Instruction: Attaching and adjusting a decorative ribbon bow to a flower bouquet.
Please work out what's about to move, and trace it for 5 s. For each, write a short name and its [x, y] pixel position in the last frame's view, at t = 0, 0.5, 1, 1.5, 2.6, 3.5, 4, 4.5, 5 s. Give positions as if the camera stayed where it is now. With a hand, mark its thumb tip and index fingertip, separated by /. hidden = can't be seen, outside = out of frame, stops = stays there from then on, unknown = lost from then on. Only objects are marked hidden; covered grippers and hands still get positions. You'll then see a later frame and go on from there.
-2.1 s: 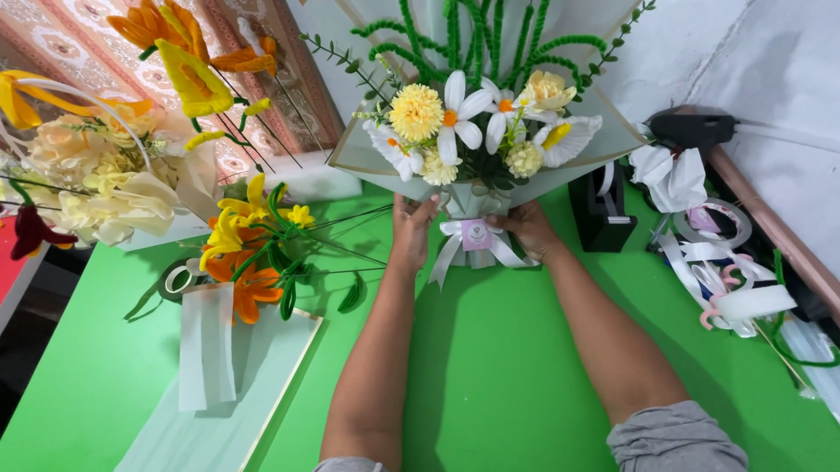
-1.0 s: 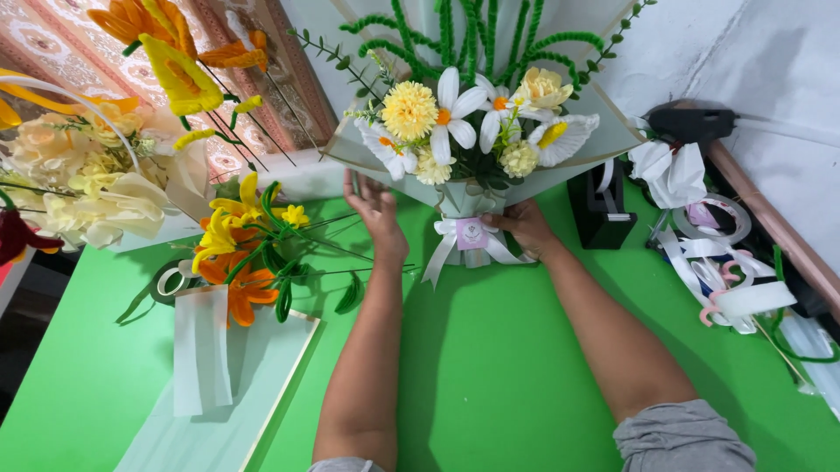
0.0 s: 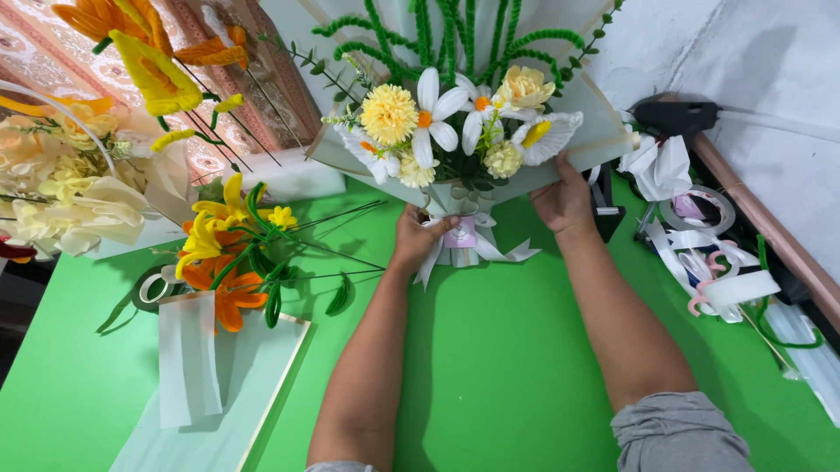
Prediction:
left hand: [453, 226]/[433, 202] [454, 226]/[434, 203] [455, 226]/[436, 203] [453, 224]/[433, 202] [453, 217]/[431, 197] [450, 213]/[420, 205] [442, 221]/[432, 203] stops
right hand: [565, 149]/[551, 133] [647, 144]/[602, 106] [507, 168]/[510, 169] [528, 168]/[520, 169] [466, 231]/[478, 199] [484, 211]/[487, 199] [479, 216]/[484, 204] [485, 212]/[483, 199] [486, 212]/[480, 201]

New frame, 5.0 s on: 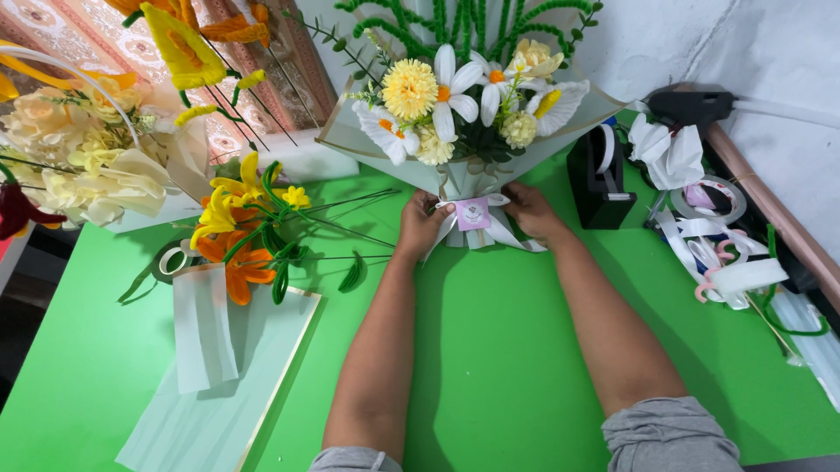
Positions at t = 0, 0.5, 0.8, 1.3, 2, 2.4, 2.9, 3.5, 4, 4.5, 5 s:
right hand: [498, 202]/[493, 191] [495, 204]/[495, 197] [492, 204]/[493, 196] [500, 214]/[505, 187] [500, 196]/[505, 196] [501, 191]/[507, 199] [498, 196]/[515, 181] [488, 202]/[500, 181] [499, 197]/[513, 187] [502, 195]/[507, 193] [505, 195]/[511, 196]

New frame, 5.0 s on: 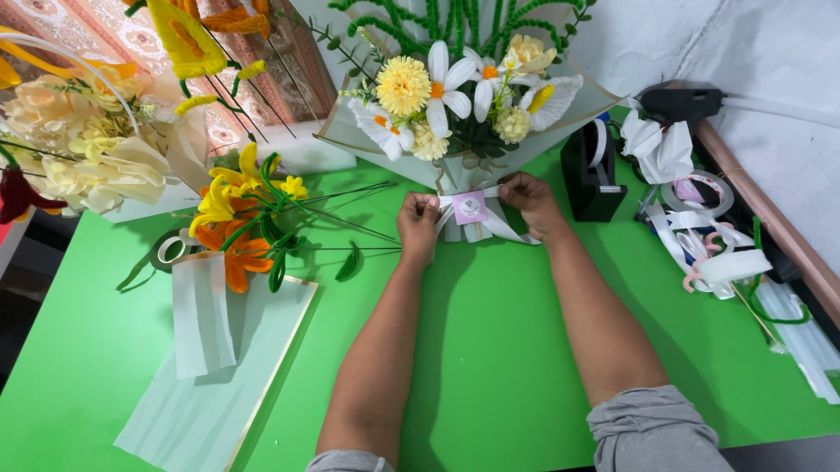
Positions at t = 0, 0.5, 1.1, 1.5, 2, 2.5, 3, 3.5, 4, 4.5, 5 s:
left hand: [434, 197]/[435, 199] [440, 198]/[439, 198] [440, 200]/[439, 198] [440, 200]/[439, 198] [436, 200]/[436, 199] [432, 197]/[425, 192] [445, 201]/[428, 191] [460, 217]/[436, 194] [454, 216]/[429, 193] [448, 207]/[428, 191] [447, 210]/[431, 193]
right hand: [499, 188]/[504, 190] [502, 189]/[506, 190] [500, 191]/[504, 193] [501, 189]/[504, 193] [502, 190]/[503, 193] [510, 184]/[507, 181] [505, 220]/[510, 217] [512, 224]/[514, 210] [519, 213]/[522, 205] [521, 215]/[525, 208] [533, 200]/[535, 196]

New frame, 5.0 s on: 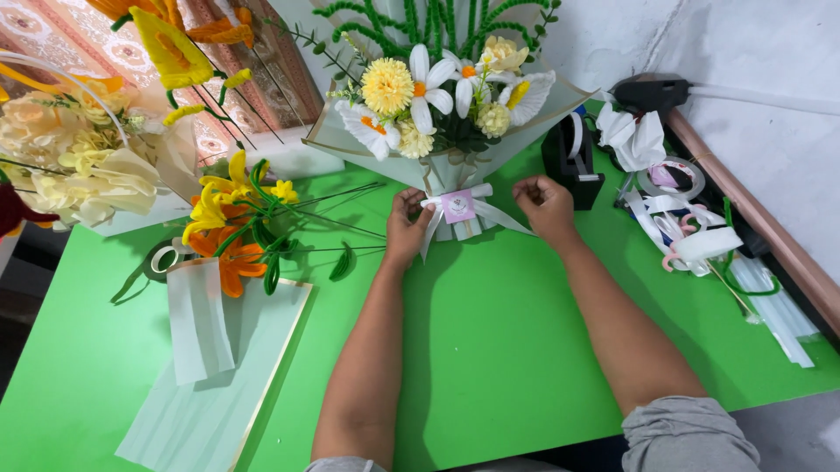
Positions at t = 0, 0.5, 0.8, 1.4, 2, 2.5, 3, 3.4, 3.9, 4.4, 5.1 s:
right hand: [513, 191]/[514, 188] [606, 158]/[605, 151] [591, 163]/[596, 168] [586, 161]/[588, 165] [592, 162]/[592, 168] [592, 164]/[592, 167] [585, 168]/[597, 165] stops

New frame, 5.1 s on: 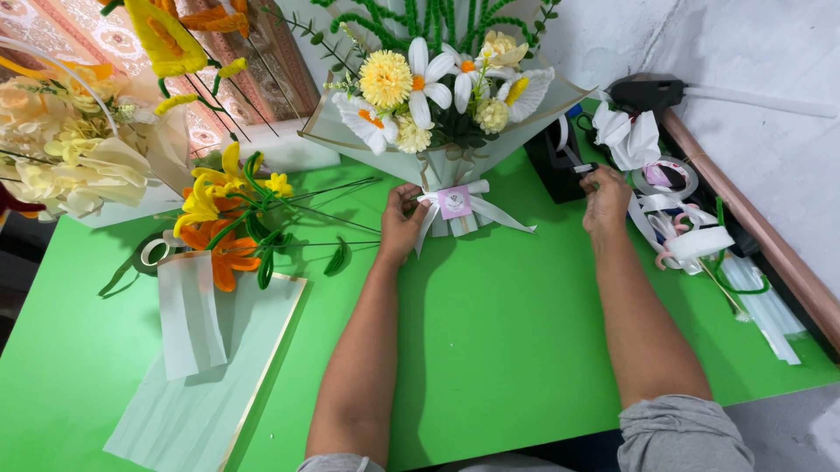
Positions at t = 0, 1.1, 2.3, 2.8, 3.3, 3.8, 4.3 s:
right hand: [585, 171]/[595, 171] [583, 175]/[591, 182] [579, 177]/[583, 182] [581, 178]/[585, 181] [583, 181]/[588, 185] [604, 175]/[607, 180] [555, 181]/[556, 179]

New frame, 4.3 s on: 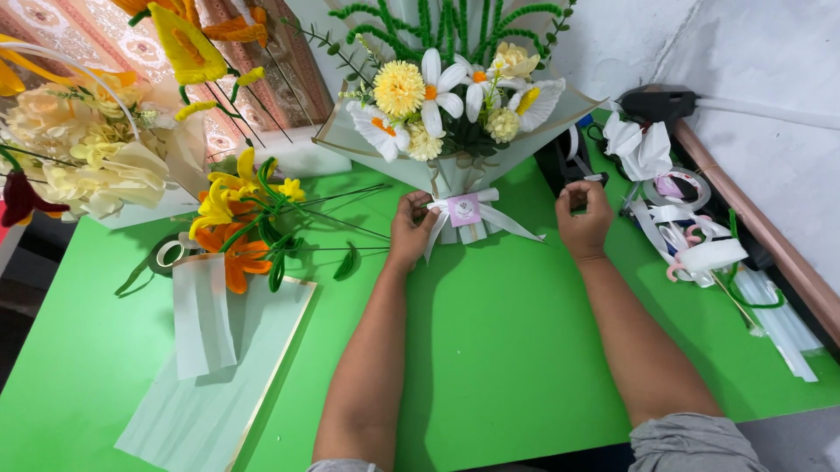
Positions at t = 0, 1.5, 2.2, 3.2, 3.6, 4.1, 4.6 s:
left hand: [436, 209]/[422, 193] [439, 209]/[419, 193] [439, 208]/[419, 192] [440, 208]/[417, 191] [439, 208]/[416, 190] [434, 208]/[399, 194] [470, 226]/[469, 212]
right hand: [568, 191]/[569, 188] [517, 208]/[521, 191] [519, 207]/[518, 200] [513, 207]/[510, 204] [509, 211]/[504, 204] [490, 221]/[480, 208] [481, 230]/[489, 208]

